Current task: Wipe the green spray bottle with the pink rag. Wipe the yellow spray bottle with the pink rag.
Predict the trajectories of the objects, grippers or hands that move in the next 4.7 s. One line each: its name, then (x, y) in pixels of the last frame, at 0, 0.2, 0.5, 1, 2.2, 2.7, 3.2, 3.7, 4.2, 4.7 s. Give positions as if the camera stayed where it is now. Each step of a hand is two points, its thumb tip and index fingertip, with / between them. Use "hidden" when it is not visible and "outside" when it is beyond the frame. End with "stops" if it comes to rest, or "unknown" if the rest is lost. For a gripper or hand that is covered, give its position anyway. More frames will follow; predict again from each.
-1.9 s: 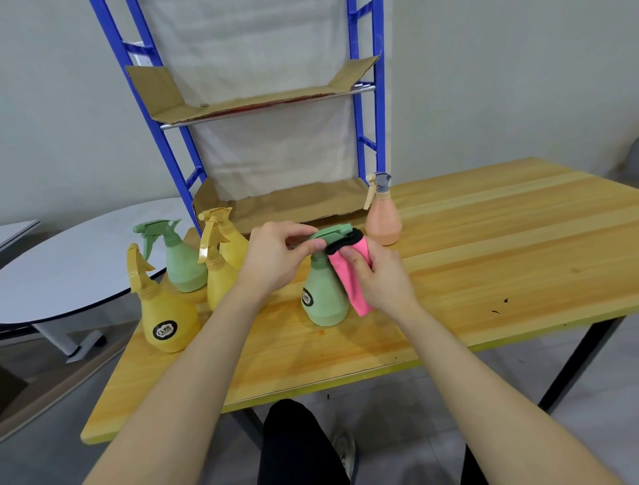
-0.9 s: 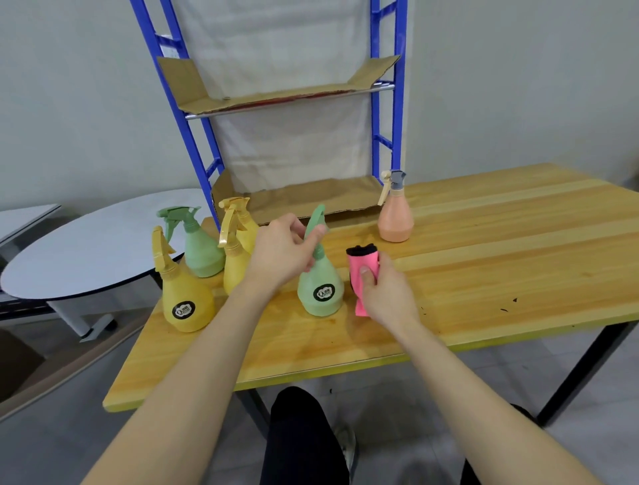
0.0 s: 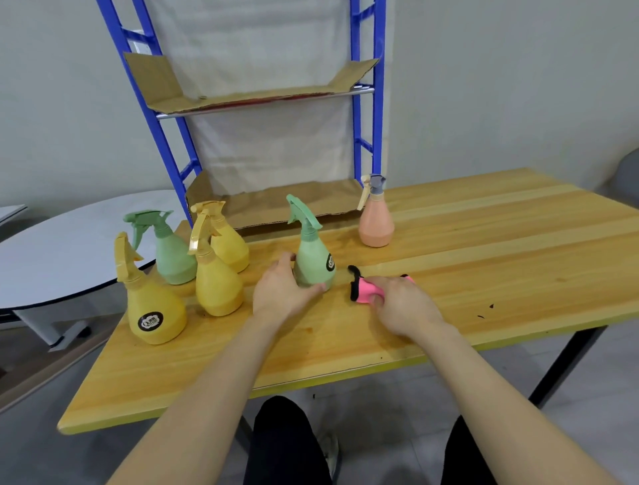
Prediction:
green spray bottle: (313, 252) (323, 232) (334, 216) stops
pink rag: (369, 289) (368, 281) (368, 280) (360, 279) (263, 297) (292, 288) (323, 242) (291, 273) (295, 266) (303, 265)
yellow spray bottle: (216, 275) (216, 275) (216, 275) (216, 275) (216, 275) (220, 281) (267, 271) (270, 265) (281, 277) (262, 264)
left hand: (327, 284)/(293, 256) (337, 262)/(305, 241) (346, 245)/(315, 226) (327, 294)/(331, 251) (246, 266)/(239, 273) (211, 243)/(188, 240) (247, 227)/(243, 240) (261, 252)/(261, 252) (260, 267)/(254, 270) (264, 263)/(257, 268)
right hand: (377, 293)/(366, 277) (380, 283)/(374, 275) (378, 281)/(377, 273) (357, 259)/(353, 263) (265, 289)/(272, 275) (287, 252)/(288, 258) (327, 227)/(320, 244) (288, 271)/(290, 252) (301, 257)/(301, 259) (283, 267)/(282, 263)

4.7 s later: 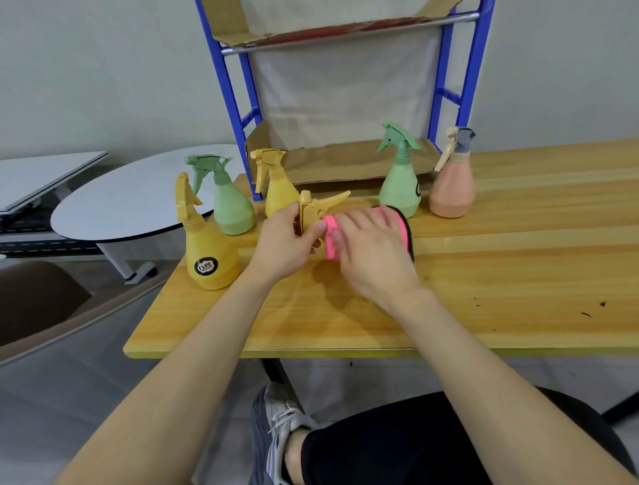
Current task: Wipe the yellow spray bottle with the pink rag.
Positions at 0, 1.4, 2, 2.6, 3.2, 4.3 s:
pink rag: (364, 228) (370, 212) (359, 218) (373, 215) (398, 212) (379, 219)
yellow spray bottle: (319, 222) (356, 206) (342, 217) (362, 228) (372, 226) (348, 198)
left hand: (321, 220)/(313, 226) (358, 210)/(338, 212) (346, 196)/(332, 220) (339, 201)/(330, 227) (344, 195)/(338, 208) (349, 202)/(330, 218)
right hand: (343, 227)/(341, 223) (375, 214)/(369, 194) (367, 215)/(359, 197) (387, 214)/(379, 211) (411, 209)/(399, 214) (361, 228)/(357, 207)

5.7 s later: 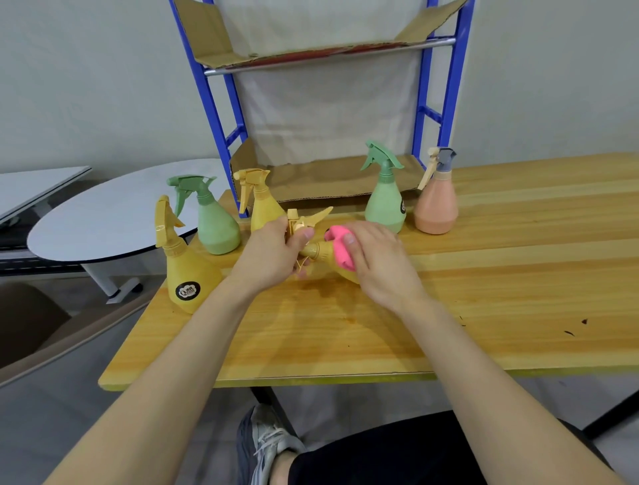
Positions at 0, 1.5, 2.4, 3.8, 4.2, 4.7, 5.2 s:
pink rag: (341, 245) (395, 177) (373, 207) (379, 232) (401, 244) (378, 268) (376, 268)
yellow spray bottle: (326, 253) (349, 269) (341, 281) (378, 294) (368, 286) (336, 219) (344, 205)
left hand: (311, 226)/(298, 242) (334, 213)/(324, 221) (348, 223)/(350, 214) (348, 228)/(348, 216) (358, 230)/(345, 206) (320, 188)/(308, 181) (340, 176)/(324, 166)
right hand: (351, 233)/(335, 233) (412, 185)/(403, 172) (382, 199)/(380, 208) (351, 225)/(398, 235) (392, 226)/(382, 225) (377, 274)/(380, 274) (374, 269)/(380, 270)

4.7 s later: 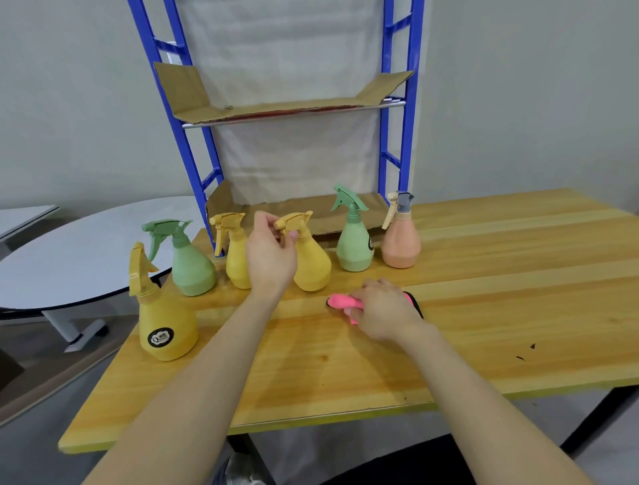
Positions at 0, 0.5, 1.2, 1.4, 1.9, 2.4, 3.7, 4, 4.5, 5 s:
pink rag: (349, 304) (348, 304) (340, 301) (326, 297) (293, 301) (263, 304) (311, 292) (278, 280) (258, 300) (259, 297)
yellow spray bottle: (309, 258) (316, 244) (312, 241) stops
yellow spray bottle: (163, 315) (163, 315) (163, 315) (163, 315) (163, 315) (163, 315) (242, 288) (283, 302) (245, 289) (247, 293)
left hand: (292, 230)/(280, 224) (311, 218)/(296, 209) (337, 287)/(337, 280) (320, 274)/(317, 278) (246, 255)/(265, 261) (234, 282)/(241, 277) (197, 264)/(196, 264) (247, 266)/(246, 269) (238, 280)/(233, 280) (238, 288)/(234, 289)
right hand: (349, 310)/(352, 310) (346, 305)/(352, 305) (348, 285)/(337, 285) (320, 282)/(344, 275) (301, 270)/(309, 277) (250, 284)/(264, 281) (313, 253)/(317, 277) (259, 289)/(285, 285) (251, 295)/(257, 279) (256, 287)/(257, 289)

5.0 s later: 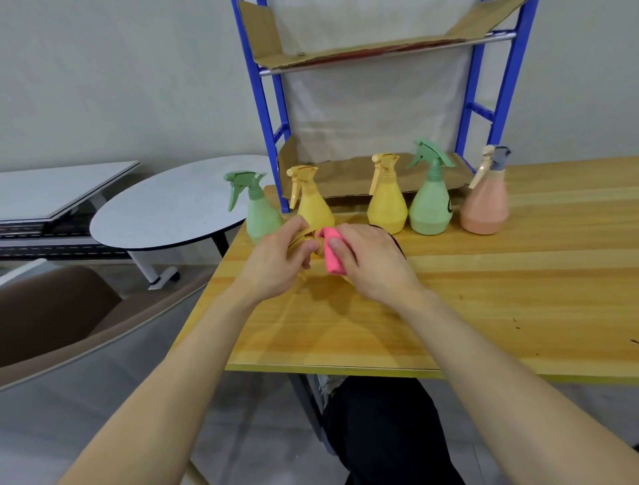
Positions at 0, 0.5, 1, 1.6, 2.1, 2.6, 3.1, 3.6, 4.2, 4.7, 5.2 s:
pink rag: (334, 250) (368, 244) (344, 254) (360, 239) (344, 258) (354, 256) (357, 257) (384, 244) (361, 254) (395, 252) (416, 245)
yellow spray bottle: (319, 246) (344, 258) (320, 250) (343, 252) (319, 248) (334, 257) (335, 250) (358, 259) (336, 262) (355, 251) (359, 248)
left hand: (316, 239)/(311, 240) (313, 238)/(309, 243) (313, 236)/(318, 218) (310, 256)/(320, 224) (319, 246)/(306, 261) (323, 234)/(312, 258) (304, 241)/(304, 226) (332, 249)/(318, 254) (312, 236)/(312, 266) (306, 226)/(306, 258) (308, 211)/(307, 235)
right hand: (333, 239)/(332, 242) (373, 231)/(365, 239) (338, 253)/(343, 227) (369, 230)/(354, 228) (339, 258)/(337, 237) (363, 248)/(358, 235) (360, 247)/(355, 232) (399, 229)/(382, 236) (361, 256)/(361, 231) (406, 218)/(384, 238) (427, 234)/(408, 244)

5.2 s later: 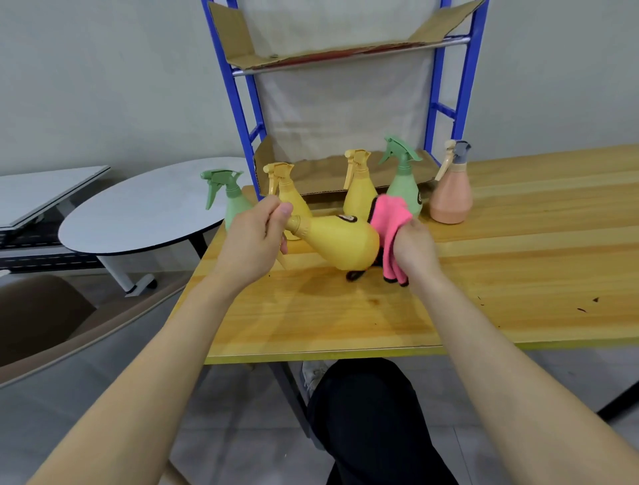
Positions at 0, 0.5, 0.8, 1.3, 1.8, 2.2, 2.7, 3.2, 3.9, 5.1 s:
pink rag: (388, 234) (373, 240) (396, 237) (352, 210) (356, 211) (385, 212) (384, 233) (360, 217) (404, 232) (413, 265)
yellow spray bottle: (334, 238) (344, 264) (334, 256) (360, 258) (373, 265) (354, 274) (344, 258) (353, 255) (362, 248) (351, 257)
left hand: (285, 204)/(284, 227) (330, 211)/(318, 221) (333, 216)/(320, 210) (333, 218)/(336, 212) (336, 222)/(348, 218) (347, 216)/(350, 215) (330, 215)/(332, 209) (323, 223)/(324, 218) (338, 207)/(356, 178) (344, 186)/(355, 193)
right hand: (398, 223)/(381, 234) (386, 205)/(370, 230) (420, 207)/(394, 214) (349, 212)/(348, 192) (348, 207)/(356, 201) (393, 169)/(382, 191) (375, 223)/(377, 222) (354, 214)/(355, 193) (422, 200)/(404, 201) (409, 274)/(415, 258)

